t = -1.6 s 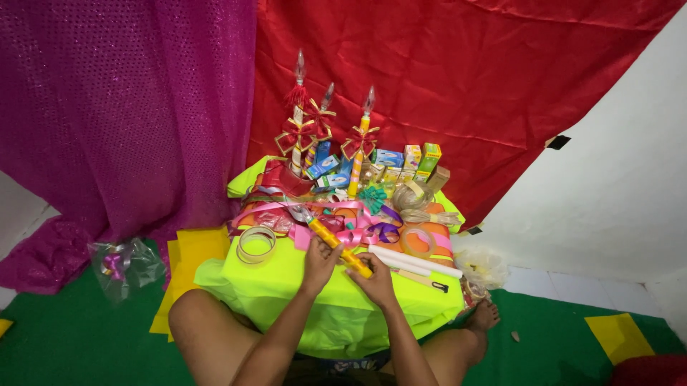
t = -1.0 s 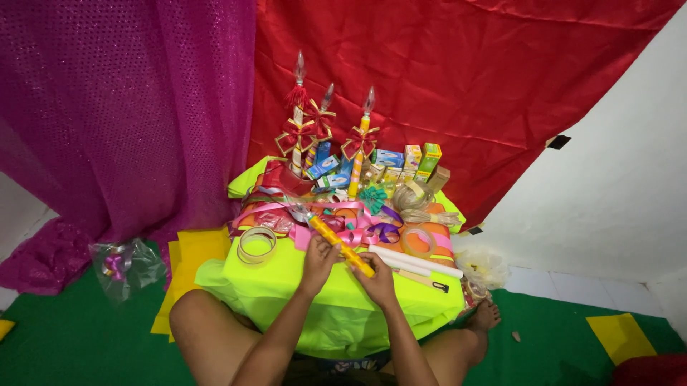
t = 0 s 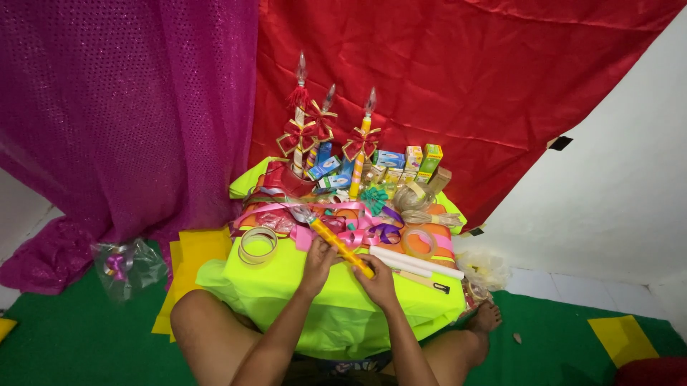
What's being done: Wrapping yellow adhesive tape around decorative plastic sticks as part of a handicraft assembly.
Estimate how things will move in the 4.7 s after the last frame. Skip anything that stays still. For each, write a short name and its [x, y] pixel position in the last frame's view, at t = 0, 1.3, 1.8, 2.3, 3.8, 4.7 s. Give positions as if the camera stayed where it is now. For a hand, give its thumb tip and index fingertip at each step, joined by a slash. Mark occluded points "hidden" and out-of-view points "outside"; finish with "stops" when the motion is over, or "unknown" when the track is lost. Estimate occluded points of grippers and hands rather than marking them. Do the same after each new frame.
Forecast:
yellow decorative stick with clear bulb tip: [336, 243] [340, 241] [346, 234] [345, 238] [288, 239] [288, 240]
thin translucent green ribbon: hidden hidden hidden hidden [289, 196] [315, 176]
left hand: [336, 245]/[333, 237] [308, 246]/[310, 238] unknown
right hand: [353, 267]/[356, 254] [358, 264]/[360, 256] [362, 261]/[364, 252] [362, 262]/[363, 255] [300, 196]/[298, 201] [349, 160]/[347, 157]

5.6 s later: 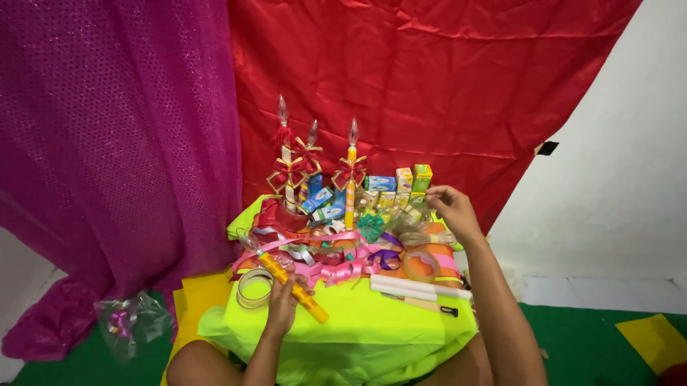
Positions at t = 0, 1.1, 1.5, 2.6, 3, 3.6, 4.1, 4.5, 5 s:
yellow decorative stick with clear bulb tip: [287, 280] [285, 280] [284, 279] [312, 305] [312, 304] [319, 307] stops
thin translucent green ribbon: [403, 217] [293, 239] [293, 238] [339, 292] [339, 291] [344, 290] [347, 297] [349, 311] [346, 306]
left hand: [291, 276]/[293, 269] [293, 276]/[294, 270] [291, 276]/[293, 271] [334, 302]/[326, 292] [334, 304]/[326, 296] [342, 310]/[334, 299] [325, 304]/[330, 292] [332, 307]/[326, 294] [321, 304]/[323, 292]
right hand: [427, 196]/[425, 193] [307, 251]/[299, 246] [313, 237]/[304, 234] [338, 309]/[337, 310] [338, 310]/[339, 308] [344, 299]/[345, 303] [367, 291]/[372, 294] [370, 290]/[367, 290] [365, 296]/[362, 291]

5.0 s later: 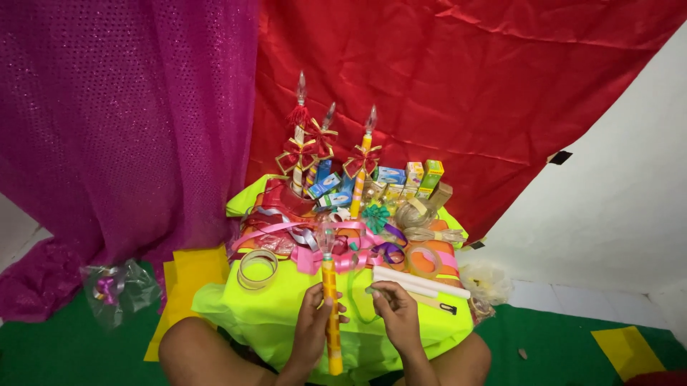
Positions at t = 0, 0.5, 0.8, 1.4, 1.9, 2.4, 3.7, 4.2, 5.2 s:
yellow decorative stick with clear bulb tip: [331, 303] [338, 309] [336, 308] [340, 308] [339, 308] [340, 307] [345, 300] [344, 299] [331, 304]
thin translucent green ribbon: [355, 301] [356, 301] [355, 297] [356, 295] [354, 295] [354, 295] [354, 282] [353, 281] [345, 281]
left hand: [330, 298]/[332, 285] [343, 306]/[337, 293] [343, 306]/[335, 294] [349, 308]/[337, 297] [348, 309]/[337, 297] [349, 308]/[338, 296] [355, 306]/[341, 278] [351, 298]/[344, 273] [339, 291]/[328, 262]
right hand: [375, 294]/[372, 288] [367, 290]/[363, 293] [363, 294]/[358, 293] [352, 284]/[353, 287] [349, 281]/[353, 285] [349, 279]/[353, 283] [352, 280]/[360, 270] [350, 280]/[359, 270] [350, 284]/[347, 287]

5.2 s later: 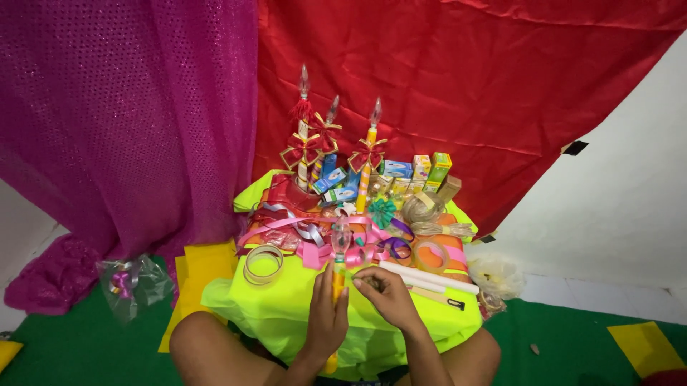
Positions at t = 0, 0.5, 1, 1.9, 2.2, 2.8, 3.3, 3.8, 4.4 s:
yellow decorative stick with clear bulb tip: [337, 299] [337, 302] [341, 306] [368, 211] [374, 191] [379, 183] [378, 177] stops
thin translucent green ribbon: [351, 277] [351, 277] [353, 275] [381, 189] [387, 173] [397, 168] [392, 169] stops
left hand: [345, 286]/[333, 258] [344, 290]/[332, 260] [347, 293]/[334, 261] [378, 201]/[364, 169] [383, 183]/[374, 159] [393, 175]/[386, 155] [387, 172]/[380, 152] [381, 170]/[381, 159] [386, 175]/[378, 160]
right hand: [355, 280]/[353, 282] [355, 279]/[353, 287] [355, 276]/[354, 283] [385, 190]/[383, 194] [392, 176]/[391, 179] [402, 169]/[401, 171] [396, 171]/[395, 170] stops

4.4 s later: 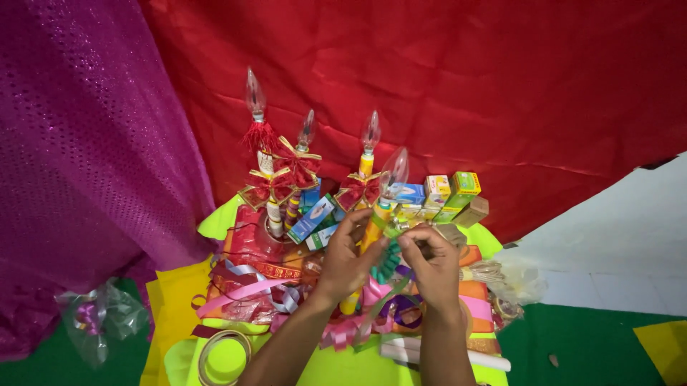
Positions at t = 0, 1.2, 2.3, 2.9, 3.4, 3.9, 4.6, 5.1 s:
left hand: [386, 239]/[374, 210] [385, 240]/[386, 216] [378, 234]/[385, 213] [385, 239]/[386, 215] [375, 233]/[383, 216] [380, 236]/[382, 218] [366, 236]/[368, 213] [366, 236]/[370, 213]

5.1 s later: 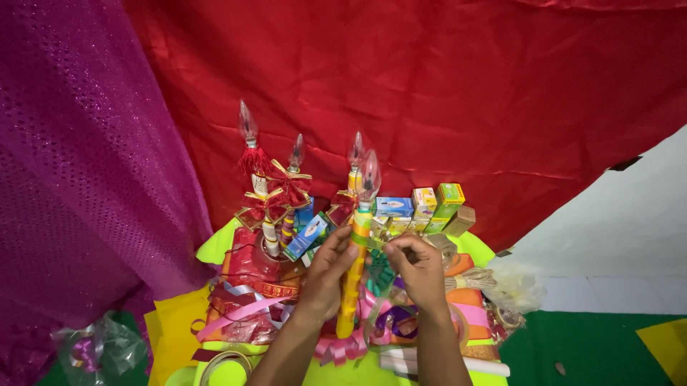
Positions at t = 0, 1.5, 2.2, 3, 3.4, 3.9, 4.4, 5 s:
yellow decorative stick with clear bulb tip: [357, 255] [362, 249] [363, 248] [359, 243] stops
left hand: [356, 249]/[359, 228] [365, 249]/[367, 234] [370, 252]/[370, 233] [361, 246]/[365, 233] [371, 256]/[366, 234] [362, 246]/[371, 234] [368, 251]/[371, 236] [370, 253]/[370, 234]

